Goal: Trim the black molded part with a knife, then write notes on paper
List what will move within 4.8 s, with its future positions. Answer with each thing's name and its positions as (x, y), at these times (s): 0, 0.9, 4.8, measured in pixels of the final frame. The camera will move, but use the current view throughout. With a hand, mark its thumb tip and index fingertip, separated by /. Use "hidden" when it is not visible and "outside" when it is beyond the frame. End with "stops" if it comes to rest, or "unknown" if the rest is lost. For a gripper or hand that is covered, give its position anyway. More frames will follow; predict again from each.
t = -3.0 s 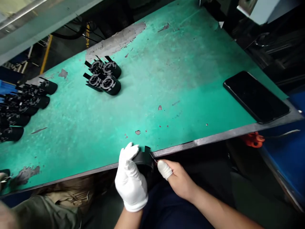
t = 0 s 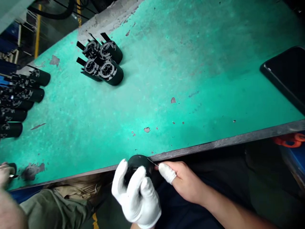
black round molded part: (140, 169) (142, 170) (85, 77)
silver utility knife: (155, 165) (154, 162) (195, 88)
left hand: (144, 176)/(142, 170) (149, 181)/(150, 176) unknown
right hand: (161, 168)/(157, 179) (159, 165)/(154, 173) unknown

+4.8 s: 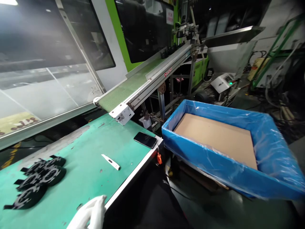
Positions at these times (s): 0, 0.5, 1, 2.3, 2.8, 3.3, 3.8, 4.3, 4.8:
white printed label strip: hidden hidden hidden (144, 132) (159, 118) (118, 165) outside outside outside
black smartphone: (145, 140) (145, 140) (145, 142) (131, 160) (141, 154) (149, 149) stops

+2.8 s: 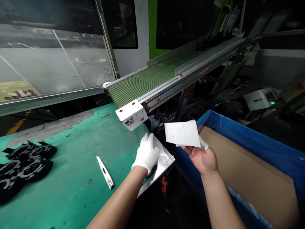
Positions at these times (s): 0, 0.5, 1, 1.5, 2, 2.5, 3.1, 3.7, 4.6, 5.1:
white printed label strip: (183, 134) (113, 201) outside outside outside outside outside outside outside outside
black smartphone: (146, 172) (157, 166) stops
right hand: (199, 138)/(191, 135) (129, 228)/outside outside outside outside outside outside outside outside outside

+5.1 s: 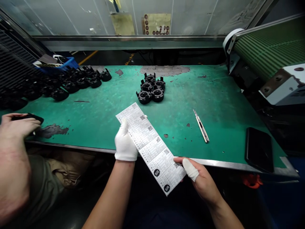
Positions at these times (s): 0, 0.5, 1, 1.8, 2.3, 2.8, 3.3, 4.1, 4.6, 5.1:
white printed label strip: (151, 148) (150, 148) (150, 149) (154, 154) (167, 163) (162, 159) (170, 168) (180, 180) (181, 189) (172, 190)
left hand: (126, 119)/(139, 114) (126, 119)/(140, 114) (128, 119)/(140, 114) (132, 123)/(150, 120) (134, 132)/(143, 124) unknown
right hand: (184, 162)/(175, 161) (182, 163)/(173, 160) (181, 164)/(172, 161) (175, 161)/(173, 152) (179, 158)/(175, 156) (180, 164)/(174, 161) (187, 168)/(175, 162) (185, 170)/(182, 170) (184, 176)/(182, 175) (187, 174)/(182, 174)

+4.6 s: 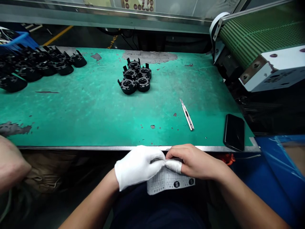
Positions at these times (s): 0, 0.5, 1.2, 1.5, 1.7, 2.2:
white printed label strip: (167, 178) (157, 181) (149, 173) (146, 170) (144, 164) (140, 152)
small label piece with two black dots: hidden hidden (171, 160) (174, 154) (173, 152) (188, 130)
left hand: (162, 162)/(163, 167) (163, 157)/(163, 166) (160, 145)/(159, 151) (158, 140)/(156, 146) (153, 136)/(153, 143) (142, 124)/(144, 128)
right hand: (169, 166)/(167, 165) (172, 164)/(168, 164) (180, 158)/(172, 154) (181, 155)/(176, 149) (187, 157)/(182, 155) (198, 129)/(195, 124)

